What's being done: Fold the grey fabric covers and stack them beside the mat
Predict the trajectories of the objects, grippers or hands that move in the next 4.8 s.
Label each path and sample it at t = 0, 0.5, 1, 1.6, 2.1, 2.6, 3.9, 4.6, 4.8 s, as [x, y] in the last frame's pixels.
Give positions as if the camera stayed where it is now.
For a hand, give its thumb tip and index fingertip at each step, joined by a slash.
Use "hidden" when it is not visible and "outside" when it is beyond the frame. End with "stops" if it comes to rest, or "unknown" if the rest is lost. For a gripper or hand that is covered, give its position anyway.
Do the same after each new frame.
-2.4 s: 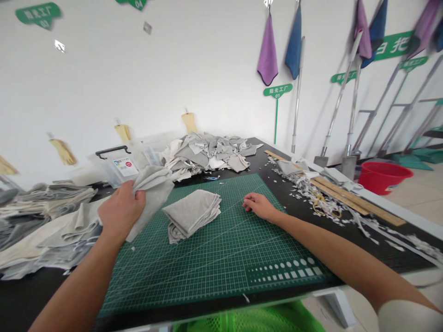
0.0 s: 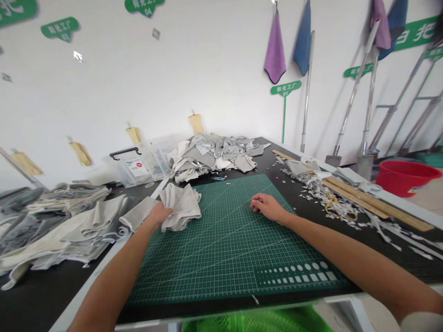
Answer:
stack of folded grey fabric covers: [181, 206] [145, 210] [138, 212] [130, 214] [125, 213] hidden [122, 215] stops
left hand: [171, 210]/[169, 206] [137, 218]/[132, 217] unknown
right hand: [253, 202]/[251, 203] [253, 202]/[251, 202] [253, 202]/[252, 202] [252, 202]/[251, 203] [252, 202]/[251, 203] [251, 202]/[251, 203] [253, 203]/[252, 203] [234, 193]/[233, 194] [232, 191]/[231, 192]

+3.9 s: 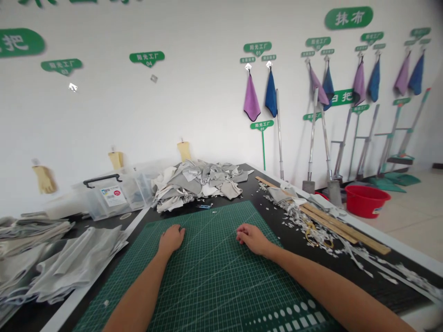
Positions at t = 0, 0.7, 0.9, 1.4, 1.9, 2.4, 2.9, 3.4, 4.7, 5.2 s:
grey fabric cover with white edges: [186, 185] [186, 185] [186, 185] [186, 185] [186, 185] [187, 184] [187, 182] [183, 194] [216, 229] [220, 236]
left hand: [185, 227]/[181, 227] [186, 216]/[186, 219] [186, 212]/[186, 213] [185, 201]/[181, 192] [188, 197]/[190, 195] [186, 197]/[188, 197] [177, 183]/[178, 180] [166, 167]/[171, 163] [198, 212]/[193, 187] [191, 208]/[181, 179]
right hand: [239, 233]/[238, 233] [220, 222]/[219, 223] [218, 220]/[216, 222] [219, 220]/[217, 223] [219, 220]/[217, 222] [219, 220]/[217, 222] [218, 220]/[217, 222] [219, 219]/[217, 219] [235, 199]/[201, 205] [224, 210]/[209, 206]

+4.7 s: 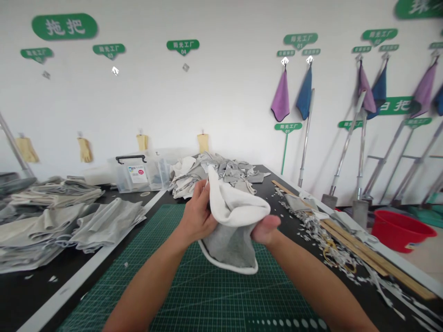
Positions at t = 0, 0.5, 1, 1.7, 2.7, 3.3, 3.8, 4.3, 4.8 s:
grey fabric cover with white edges: [232, 226] [236, 235] [241, 247] [221, 200] [207, 217] [225, 224] [250, 228] [251, 205] [262, 210]
left hand: [221, 206]/[220, 181] [222, 202]/[216, 171] [234, 218]/[232, 184] [180, 181]/[158, 158] [217, 193]/[213, 174] [218, 194]/[214, 180] [252, 236]/[235, 231] [265, 269]/[256, 228] [238, 230]/[250, 217]
right hand: [266, 201]/[225, 200] [259, 211]/[238, 203] [229, 205]/[220, 185] [283, 176]/[281, 177] [209, 222]/[210, 213] [234, 193]/[239, 207] [274, 175]/[276, 194] [277, 181]/[267, 191] [276, 179]/[268, 190]

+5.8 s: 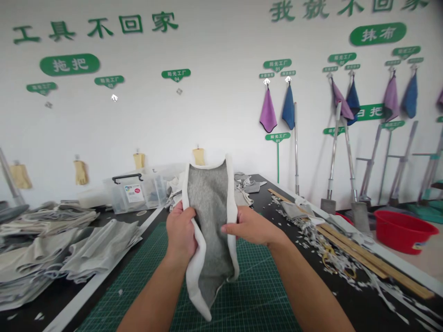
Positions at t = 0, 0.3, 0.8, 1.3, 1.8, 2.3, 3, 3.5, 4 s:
grey fabric cover with white edges: [210, 226] [227, 238] [238, 240] [225, 237] [212, 230] [207, 222] [220, 241] [213, 238] [208, 238]
left hand: [199, 213]/[198, 198] [211, 209]/[214, 201] [221, 218]/[229, 220] [213, 224]/[215, 225] [185, 216]/[183, 209] [171, 212]/[165, 201] [181, 215]/[184, 202] [171, 211]/[170, 204] [169, 209]/[167, 205]
right hand: [225, 227]/[222, 228] [233, 200]/[229, 203] [247, 189]/[243, 194] [229, 202]/[228, 194] [239, 214]/[235, 214] [244, 203]/[241, 202] [250, 202]/[255, 202] [248, 203]/[249, 193] [244, 209]/[241, 210]

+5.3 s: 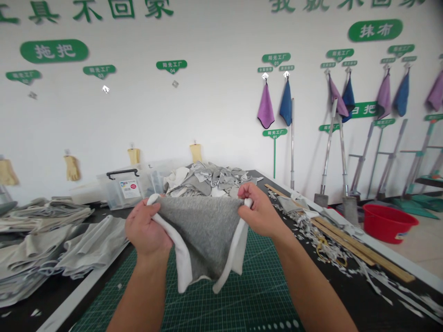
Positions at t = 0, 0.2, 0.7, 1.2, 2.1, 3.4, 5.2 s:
grey fabric cover with white edges: [204, 233] [208, 232] [209, 225] [195, 245] [189, 236] [199, 231] [217, 249]
left hand: [158, 203]/[160, 201] [173, 195]/[171, 201] [170, 194]/[171, 196] unknown
right hand: [243, 209]/[240, 198] [242, 206]/[239, 198] [239, 193]/[241, 185] [216, 213]/[219, 205] [220, 223]/[220, 222] [235, 197]/[230, 183] [232, 224]/[232, 220]

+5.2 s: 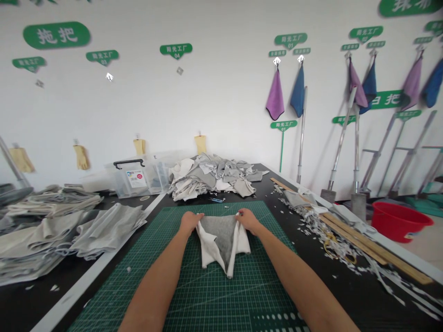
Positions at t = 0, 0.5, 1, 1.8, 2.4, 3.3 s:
left hand: [204, 214]/[199, 220] [220, 213]/[217, 202] [237, 242]/[241, 233] [224, 245]/[223, 229] [213, 232]/[203, 217] [208, 217]/[206, 211]
right hand: [237, 216]/[237, 213] [231, 209]/[232, 202] [224, 227]/[222, 229] [230, 235]/[223, 228] [235, 234]/[231, 229] [234, 233]/[234, 234]

